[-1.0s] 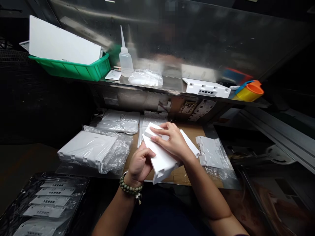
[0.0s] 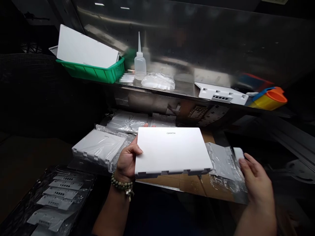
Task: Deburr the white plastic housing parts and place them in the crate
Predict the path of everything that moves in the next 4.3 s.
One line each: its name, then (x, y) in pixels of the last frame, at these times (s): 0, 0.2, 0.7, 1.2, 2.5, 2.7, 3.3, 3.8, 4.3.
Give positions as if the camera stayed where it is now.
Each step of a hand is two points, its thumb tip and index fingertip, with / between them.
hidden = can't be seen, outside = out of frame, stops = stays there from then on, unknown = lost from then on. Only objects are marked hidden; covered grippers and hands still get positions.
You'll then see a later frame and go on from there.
white plastic housing: (172, 151) (168, 148) (158, 142) (119, 147) (147, 145) (151, 145) (155, 139) (171, 143) (178, 144)
white sponge block: (239, 156) (225, 155) (197, 142) (178, 107) hidden hidden hidden hidden hidden
small white deburring pad: hidden hidden hidden (184, 155) (184, 155) (185, 155) (185, 146) (176, 170) (187, 165)
left hand: (142, 151)/(145, 126) (141, 148)/(140, 124) (133, 144)/(132, 121) (98, 142)/(100, 135) unknown
right hand: (239, 158)/(244, 153) (219, 156)/(221, 152) (197, 145)/(198, 141) (178, 111)/(181, 104) (186, 157)/(182, 150) (188, 155)/(188, 151) (185, 146)/(183, 141) (185, 170)/(179, 167) (196, 166)/(193, 164)

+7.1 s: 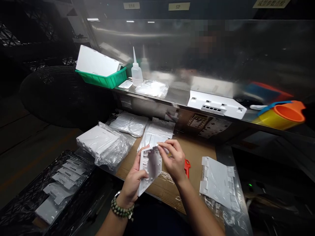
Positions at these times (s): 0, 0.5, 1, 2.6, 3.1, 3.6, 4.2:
white plastic housing: (150, 168) (112, 206) outside hidden hidden hidden (195, 185)
red air blow gun: (187, 166) (186, 166) (194, 166) hidden hidden (190, 170) (190, 170)
small white deburring pad: (157, 144) (173, 162) stops
right hand: (162, 147)/(159, 143) (184, 167)/(186, 164) (196, 169)/(184, 167) unknown

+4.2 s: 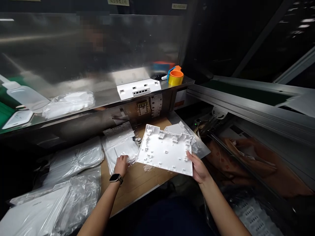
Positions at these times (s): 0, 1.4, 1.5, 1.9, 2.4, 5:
white plastic housing: (166, 151) (120, 171) (123, 169) (149, 152) (140, 162) hidden
right hand: (185, 152)/(181, 150) (134, 154)/(133, 157) (137, 154)/(136, 157) (157, 160)/(161, 152) (149, 176)/(149, 168) (194, 127)/(190, 121)

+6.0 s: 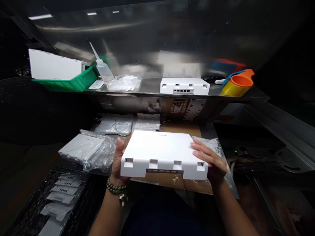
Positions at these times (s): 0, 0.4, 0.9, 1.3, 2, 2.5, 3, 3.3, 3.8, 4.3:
white plastic housing: (164, 155) (156, 144) (155, 147) (156, 149) (161, 153) (156, 155) (122, 167) (118, 166) (121, 153) (124, 143)
small white deburring pad: hidden hidden hidden hidden hidden hidden (162, 149) (163, 148) (161, 134) (145, 139)
left hand: (121, 139)/(142, 135) (111, 146)/(134, 140) (110, 149)/(129, 138) (120, 141)/(134, 136) (145, 155)/(143, 139) (123, 153)/(125, 139) (105, 171)/(114, 156) (103, 170)/(107, 156) (110, 155)/(109, 147) (113, 144)/(108, 136)
right hand: (200, 159)/(194, 153) (199, 158)/(189, 149) (195, 162)/(189, 154) (195, 161)/(189, 152) (193, 156)/(191, 150) (186, 160)/(183, 157) (163, 150)/(162, 148) (162, 146)/(162, 145) (161, 135)/(161, 135) (143, 140)/(143, 139)

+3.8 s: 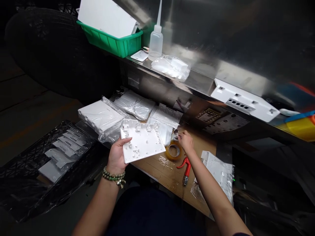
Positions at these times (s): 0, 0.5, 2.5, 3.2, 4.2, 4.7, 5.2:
white plastic housing: (142, 140) (150, 133) hidden hidden (166, 166) (158, 163) (133, 163)
red air blow gun: (187, 164) (187, 164) (187, 164) (187, 164) (187, 164) (189, 162) (199, 170)
small white deburring pad: (178, 135) (170, 136) (220, 149) (217, 144) (178, 148) (176, 150) (174, 152)
left hand: (133, 139)/(130, 128) (142, 130)/(135, 118) unknown
right hand: (179, 136)/(178, 136) (171, 139)/(170, 137) (221, 152)/(219, 149) (222, 145)/(219, 143) (180, 146)/(179, 148) (187, 167)/(189, 165) (202, 170)/(186, 168)

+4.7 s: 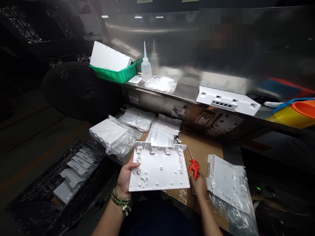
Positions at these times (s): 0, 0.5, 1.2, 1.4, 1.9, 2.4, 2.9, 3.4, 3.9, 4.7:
white plastic housing: (159, 167) (136, 169) (98, 206) (108, 198) (98, 200) (128, 184) (171, 172) (200, 175) (192, 172) (170, 158)
red air blow gun: (194, 167) (196, 174) (137, 200) (145, 197) (152, 200) (193, 164) (191, 162) stops
left hand: (140, 164)/(140, 148) (104, 171)/(122, 162) (93, 217)/(94, 208) (97, 207)/(98, 199) (97, 212)/(98, 208) (119, 187)/(118, 181) (156, 149)/(157, 155) (162, 145)/(162, 144) (162, 145)/(162, 142) (159, 140)/(159, 139)
right hand: (193, 173)/(195, 171) (202, 170)/(188, 172) (141, 202)/(150, 198) (146, 201)/(155, 198) (150, 213)/(157, 204) (191, 159)/(193, 161) (193, 176)/(184, 176) (229, 199)/(218, 189) (211, 188)/(206, 183) (173, 166)/(172, 167)

